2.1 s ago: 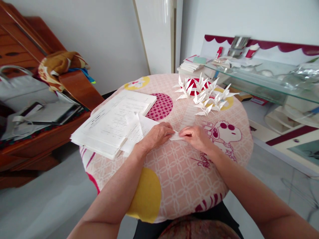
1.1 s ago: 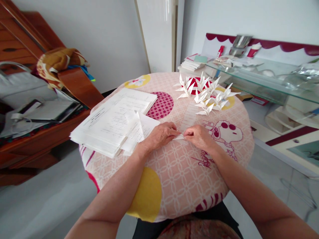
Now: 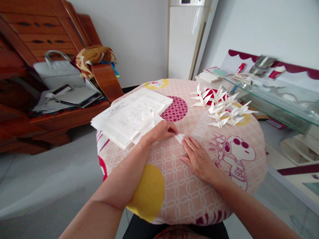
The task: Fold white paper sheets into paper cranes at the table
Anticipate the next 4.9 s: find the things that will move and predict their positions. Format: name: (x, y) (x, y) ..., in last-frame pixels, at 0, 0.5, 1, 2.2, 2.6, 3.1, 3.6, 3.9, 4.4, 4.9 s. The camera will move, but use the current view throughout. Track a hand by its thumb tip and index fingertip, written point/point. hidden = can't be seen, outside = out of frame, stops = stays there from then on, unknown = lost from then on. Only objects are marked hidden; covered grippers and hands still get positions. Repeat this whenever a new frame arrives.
left hand: (174, 135)/(177, 135) (172, 134)/(176, 134) (169, 132)/(174, 133) (173, 132)/(176, 133) (173, 133)/(175, 136) (178, 132)/(178, 133) (173, 134)/(178, 134) (173, 130)/(179, 131) (179, 138)/(181, 136) (181, 139)/(185, 136)
right hand: (181, 156)/(180, 141) (181, 155)/(180, 140) (180, 156)/(179, 138) (179, 155)/(179, 139) (180, 155)/(179, 140) (180, 154)/(178, 139) (179, 155)/(178, 141) (183, 151)/(177, 143) (192, 141)/(188, 139) (191, 146)/(191, 144)

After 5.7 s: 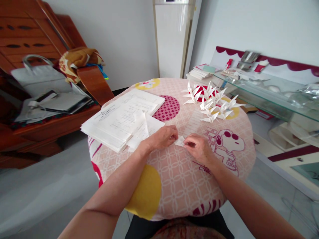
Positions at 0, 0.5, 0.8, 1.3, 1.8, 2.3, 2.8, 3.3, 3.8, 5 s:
left hand: (172, 140)/(177, 142) (172, 138)/(178, 140) (174, 141)/(180, 142) (174, 144)/(180, 147) (175, 144)/(181, 148) (181, 145)/(181, 146) (180, 146)/(186, 141) (177, 141)/(184, 140) (176, 139)/(180, 140) (177, 135)/(173, 140)
right hand: (186, 144)/(184, 146) (188, 144)/(185, 143) (187, 145)/(185, 143) (186, 144)/(185, 142) (186, 142)/(184, 142) (189, 142)/(185, 141) (191, 143)/(185, 138) (190, 144)/(182, 133) (190, 142)/(180, 141) (184, 147)/(179, 151)

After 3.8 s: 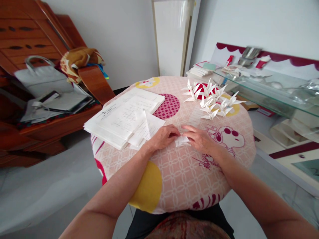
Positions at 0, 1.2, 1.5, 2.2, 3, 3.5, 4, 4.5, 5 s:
left hand: (176, 137)/(180, 138) (177, 132)/(173, 137) (178, 131)/(176, 136) (184, 124)/(175, 135) (176, 135)/(180, 136) (177, 135)/(180, 136) (183, 132)/(176, 137) (178, 123)/(177, 137) (181, 134)/(177, 136)
right hand: (190, 139)/(180, 138) (184, 144)/(179, 147) (182, 146)/(181, 151) (177, 143)/(178, 148) (179, 143)/(179, 148) (179, 141)/(177, 144) (179, 139)/(179, 144) (177, 140)/(178, 143) (180, 145)/(176, 147)

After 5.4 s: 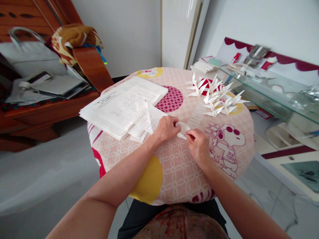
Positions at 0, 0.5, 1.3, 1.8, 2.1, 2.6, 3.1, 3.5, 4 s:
left hand: (178, 126)/(176, 130) (180, 127)/(179, 121) (180, 126)/(179, 122) (180, 125)/(179, 126) (178, 125)/(177, 127) (182, 122)/(181, 124) (183, 130)/(185, 127) (184, 132)/(185, 132) (183, 132)/(185, 132)
right hand: (188, 135)/(185, 138) (188, 131)/(186, 126) (187, 132)/(182, 131) (186, 130)/(184, 127) (187, 137)/(183, 131) (191, 137)/(187, 138) (192, 140)/(189, 143) (195, 140)/(189, 141) (188, 141)/(184, 137)

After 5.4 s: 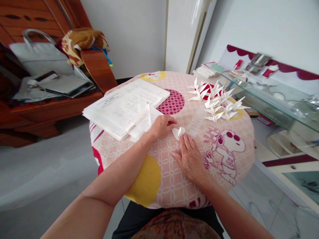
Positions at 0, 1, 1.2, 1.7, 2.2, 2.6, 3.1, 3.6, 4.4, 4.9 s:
small folded white paper: (178, 133) (186, 133) (186, 134) (187, 134) (182, 137) stops
left hand: (176, 125)/(177, 126) (187, 131)/(184, 126) (187, 130)/(184, 127) (188, 130)/(184, 127) (178, 131)/(181, 129) (179, 137)/(181, 134) (180, 135)/(180, 126) stops
right hand: (173, 152)/(180, 137) (176, 153)/(183, 135) (178, 152)/(187, 132) (189, 151)/(190, 133) (182, 156)/(183, 141) (181, 155)/(181, 141) (181, 153)/(181, 140) (182, 152)/(181, 140) (180, 154)/(181, 141) (180, 156)/(180, 144)

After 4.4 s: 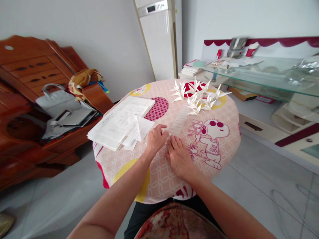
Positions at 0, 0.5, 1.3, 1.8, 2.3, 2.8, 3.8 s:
left hand: (165, 132)/(166, 127) (164, 133)/(166, 128) (164, 137)/(166, 127) (164, 135)/(167, 130) (162, 136)/(165, 131) (158, 136)/(161, 130) (173, 159)/(171, 138)

